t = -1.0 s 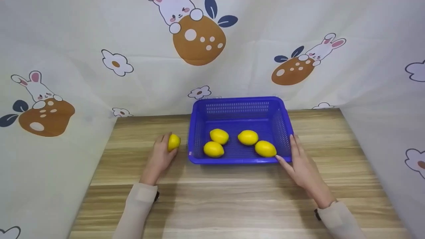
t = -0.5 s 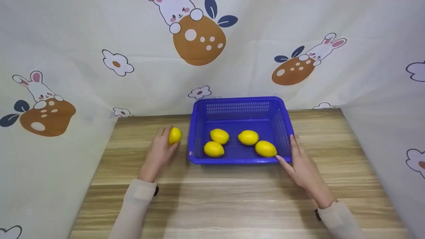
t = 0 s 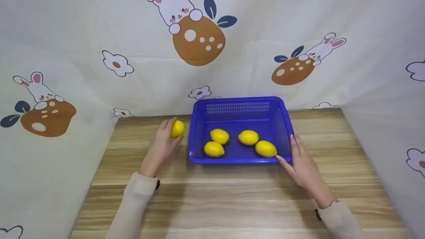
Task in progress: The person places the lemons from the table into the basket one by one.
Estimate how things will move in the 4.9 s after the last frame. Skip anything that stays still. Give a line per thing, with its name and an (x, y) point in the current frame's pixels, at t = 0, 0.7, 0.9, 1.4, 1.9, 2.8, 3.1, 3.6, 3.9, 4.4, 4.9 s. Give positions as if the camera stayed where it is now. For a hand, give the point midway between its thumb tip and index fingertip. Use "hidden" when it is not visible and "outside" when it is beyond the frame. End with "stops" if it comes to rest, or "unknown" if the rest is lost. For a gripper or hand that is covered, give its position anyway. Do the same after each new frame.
yellow lemon: (177, 129) (193, 117) (197, 116) (205, 113) (210, 114) (215, 116) (216, 118) (216, 120) (216, 121) stops
left hand: (177, 128) (193, 118) (196, 117) (204, 115) (209, 116) (214, 118) (215, 120) (213, 123) stops

